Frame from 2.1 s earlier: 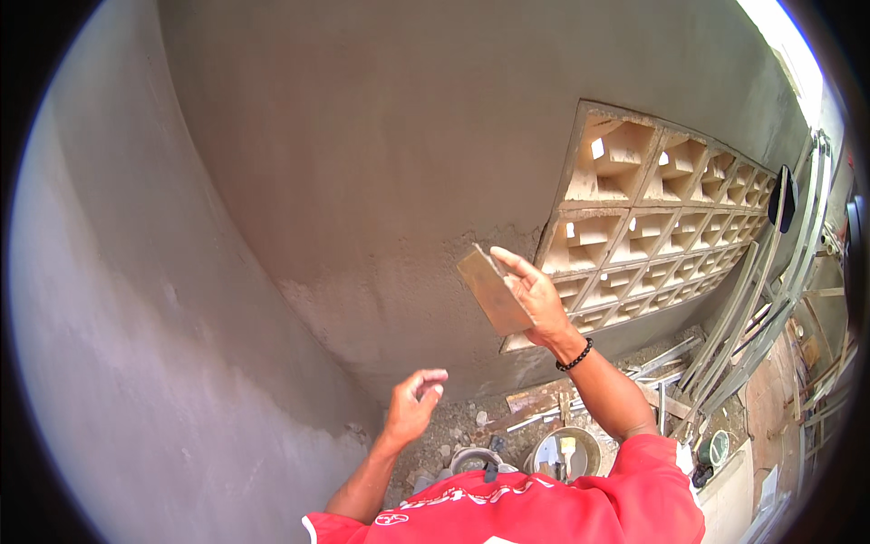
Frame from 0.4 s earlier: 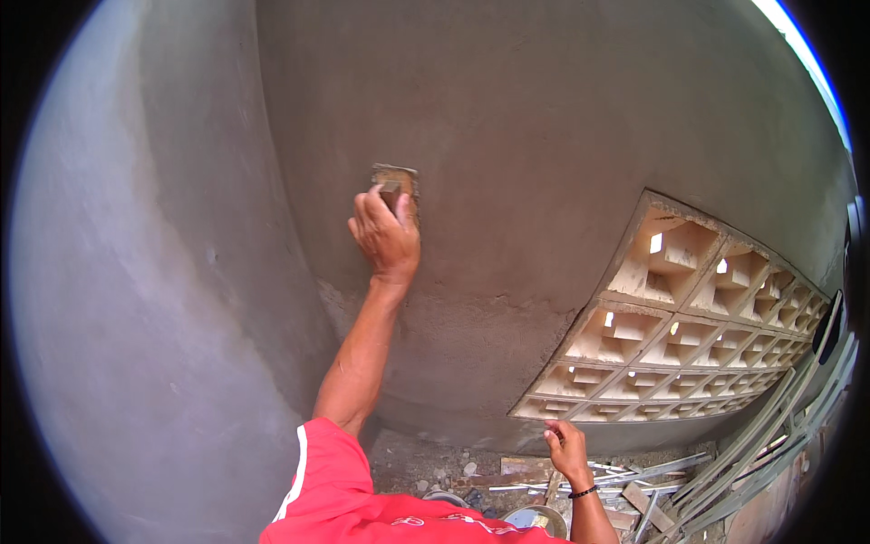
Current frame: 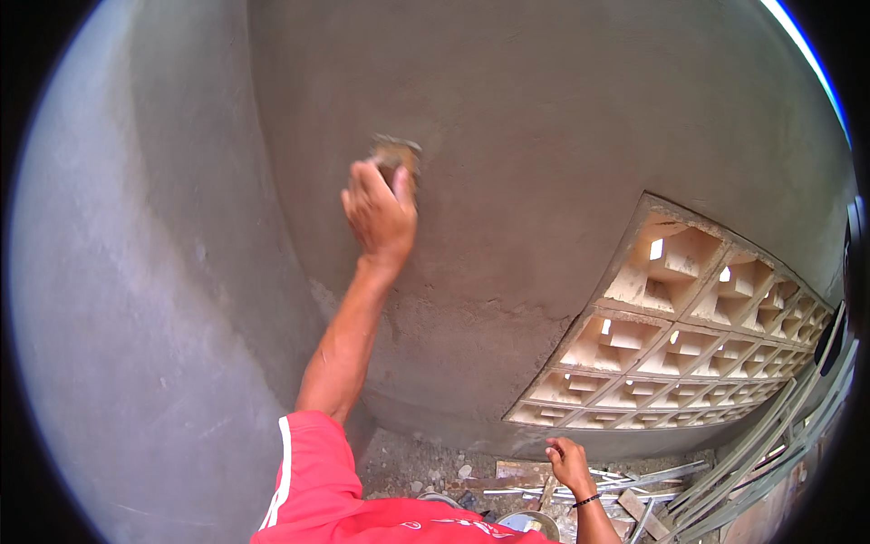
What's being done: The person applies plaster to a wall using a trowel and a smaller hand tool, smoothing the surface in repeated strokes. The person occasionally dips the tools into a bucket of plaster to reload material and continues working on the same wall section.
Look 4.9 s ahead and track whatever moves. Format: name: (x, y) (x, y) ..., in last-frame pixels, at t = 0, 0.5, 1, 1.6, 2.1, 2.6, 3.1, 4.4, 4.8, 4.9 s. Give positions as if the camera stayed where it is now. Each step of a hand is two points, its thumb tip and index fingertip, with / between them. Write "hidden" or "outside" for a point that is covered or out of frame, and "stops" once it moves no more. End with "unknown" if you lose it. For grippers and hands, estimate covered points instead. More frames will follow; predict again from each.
small wooden hand float: (396, 166) (442, 136) (423, 184) (348, 82) (440, 82) (546, 175) (489, 85) (444, 164) (406, 202) (419, 302)
left hand: (403, 171)/(380, 164) (450, 145)/(429, 130) (432, 189)/(410, 184) (342, 62)/(318, 72) (450, 98)/(425, 91) (549, 193)/(539, 181) (500, 86)/(475, 75) (454, 158)/(424, 136) (425, 244)/(399, 225) (424, 312)/(403, 293)
right hand: (549, 451)/(550, 443) (549, 466)/(550, 459) (553, 477)/(554, 470) (562, 486)/(563, 479) (557, 481)/(557, 476) (545, 493)/(544, 488) (544, 495)/(543, 494) (536, 532)/(534, 535) outside outside

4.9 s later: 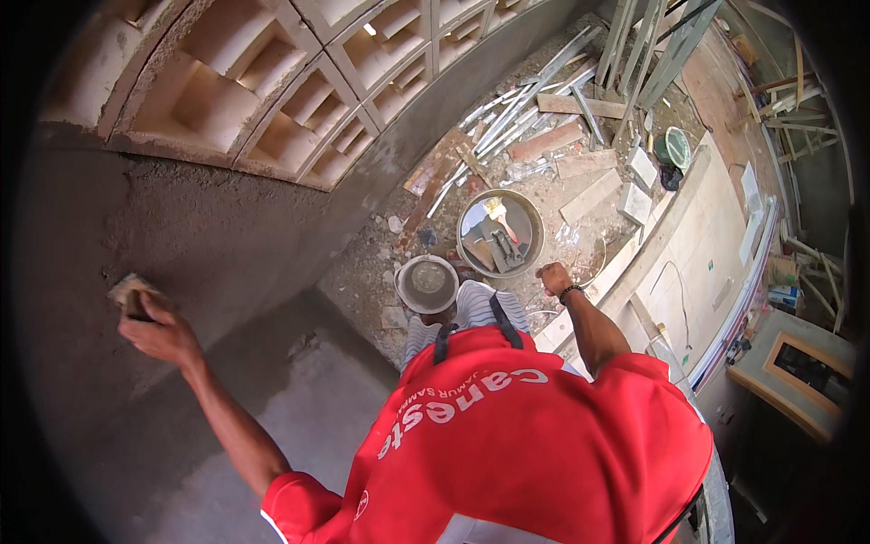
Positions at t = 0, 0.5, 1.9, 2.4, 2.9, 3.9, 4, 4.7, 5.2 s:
small wooden hand float: (135, 295) (310, 306) (422, 361) (459, 411) (505, 474) (457, 419) (411, 419) (223, 509) (230, 500)
long steel plastering trowel: (499, 246) (499, 246) (499, 246) (499, 246) (495, 244) (546, 213) (544, 204) hidden hidden
left hand: (142, 294)/(126, 311) (309, 313)/(305, 307) (422, 357)/(416, 361) (457, 415)/(453, 421) (506, 477)/(504, 483) (454, 423)/(448, 429) (419, 421)/(411, 428) (238, 516)/(223, 522) (240, 514)/(226, 511)
right hand: (536, 275)/(533, 276) (524, 253)/(529, 259) (615, 303)/(613, 301) (593, 239)/(591, 235) (497, 251)/(496, 230) (571, 206)/(558, 205) (556, 195)/(552, 195) unknown

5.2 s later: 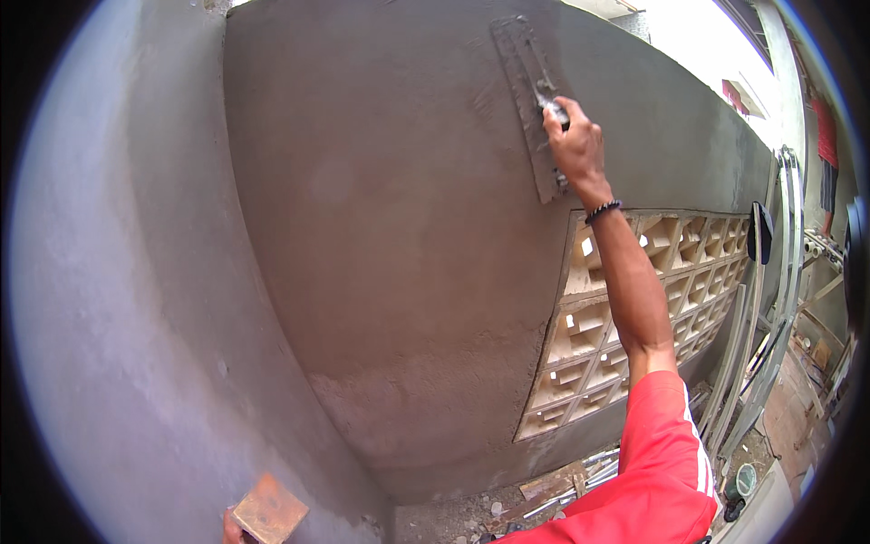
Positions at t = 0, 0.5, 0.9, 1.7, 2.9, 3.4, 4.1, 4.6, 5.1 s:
small wooden hand float: (269, 510) (273, 511) (260, 500) (282, 473) (391, 428) (436, 414) (442, 413) (482, 405) (472, 417)
long steel plastering trowel: (534, 109) (612, 107) (536, 110) (609, 98) (627, 110) (649, 108) (656, 148) (603, 216) (663, 193)
left hand: (257, 524)/(244, 507) (248, 514)/(238, 497) (256, 497)/(245, 480) (261, 482)/(251, 465) (380, 437)/(369, 414) (431, 423)/(418, 405) (438, 421)/(431, 407) (468, 418)/(468, 402) (466, 425)/(464, 409)
right hand: (541, 108)/(551, 97) (609, 107)/(620, 105) (559, 118)/(568, 108) (603, 94)/(612, 89) (644, 103)/(651, 98) (646, 106)/(650, 106) (646, 152)/(656, 142) (624, 228)/(633, 211) (660, 198)/(667, 191)

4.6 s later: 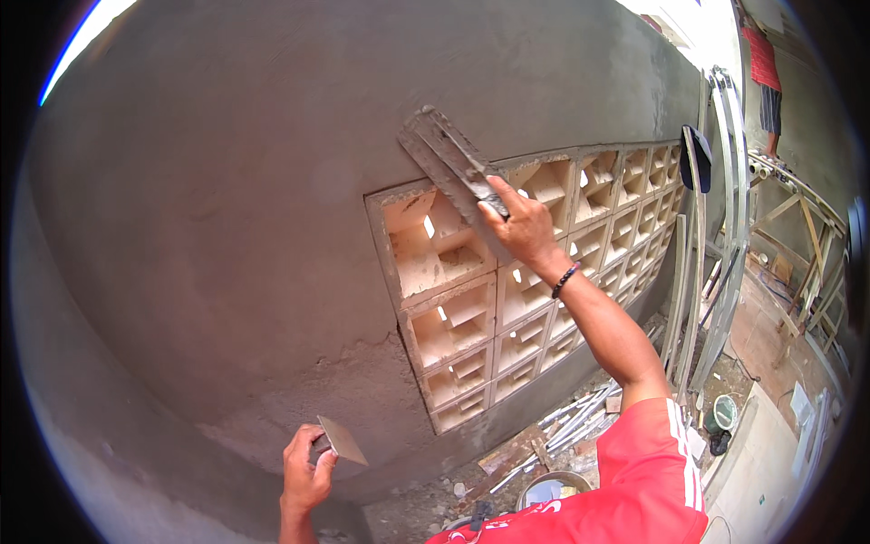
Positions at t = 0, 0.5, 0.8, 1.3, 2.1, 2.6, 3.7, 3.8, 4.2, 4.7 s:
small wooden hand float: (340, 441) (333, 454) (346, 451) (364, 426) (340, 449) (315, 476) (318, 498) (322, 502) (303, 512) (214, 533)
long steel plastering trowel: (464, 177) (552, 130) (549, 104) (475, 29) (255, 35) (140, 92) (128, 207) (120, 130) outside (137, 105)
left hand: (328, 455)/(322, 440) (329, 463)/(321, 446) (336, 458)/(331, 445) (361, 438)/(354, 423) (344, 454)/(332, 442) (315, 481)/(305, 471) (317, 501)/(306, 493) (319, 503)/(311, 496) (301, 516)/(292, 508) (226, 543)/(202, 536)
right hand: (497, 187)/(507, 162) (547, 137)/(558, 126) (543, 109)/(553, 100) (472, 27)/(485, 25) (232, 44)/(259, 22) (124, 109)/(141, 77) (130, 196)/(129, 164) (117, 133)/(129, 102) outside (124, 100)/(154, 70)

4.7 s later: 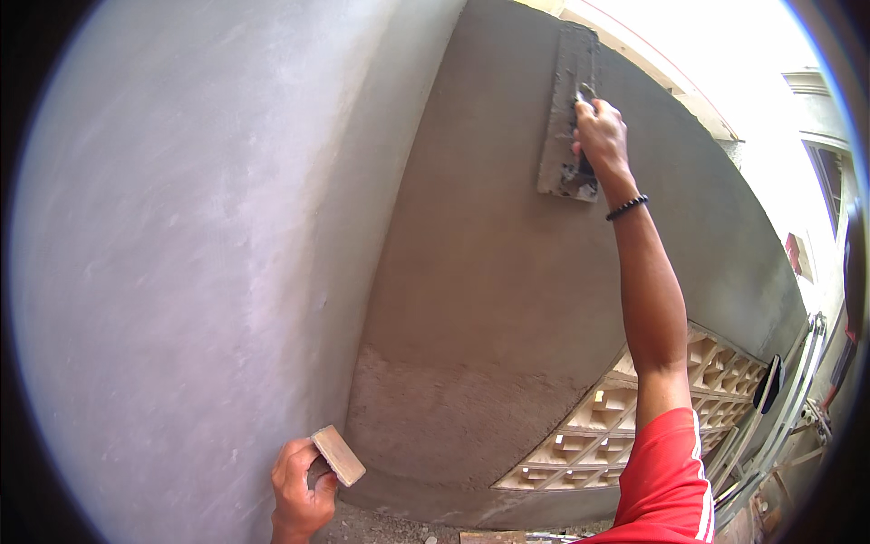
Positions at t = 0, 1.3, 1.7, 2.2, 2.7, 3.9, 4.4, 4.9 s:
small wooden hand float: (337, 456) (318, 469) stops
long steel plastering trowel: (572, 113) (505, 209) (478, 80) (448, 142) (428, 312) (453, 224) (449, 158) (467, 179)
left hand: (334, 472)/(322, 452) (320, 483)/(299, 463) stops
right hand: (583, 106)/(592, 105) (510, 213)/(535, 193) (478, 52)/(483, 59) (433, 129)/(463, 131) (420, 325)/(451, 302) (446, 227)/(481, 211) (434, 151)/(473, 140) (451, 185)/(487, 169)

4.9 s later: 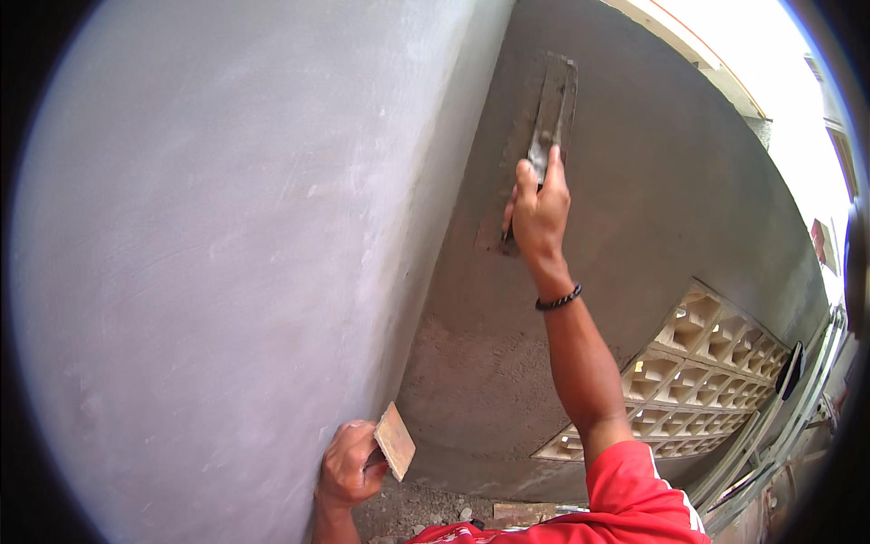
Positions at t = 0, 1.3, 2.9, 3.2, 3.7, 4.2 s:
small wooden hand float: (394, 441) (387, 441) (363, 440) (352, 435) (442, 485) (460, 541)
long steel plastering trowel: (534, 156) (605, 155) (669, 232) (661, 241) (556, 465) outside
left hand: (387, 455)/(377, 436) (376, 452)/(369, 437) (354, 453)/(339, 427) (340, 445)/(325, 422) (427, 483)/(425, 468) (464, 537)/(458, 530)
right hand: (522, 162)/(550, 147) (609, 160)/(623, 141) (664, 251)/(675, 235) (657, 253)/(669, 240) (564, 476)/(576, 466) outside

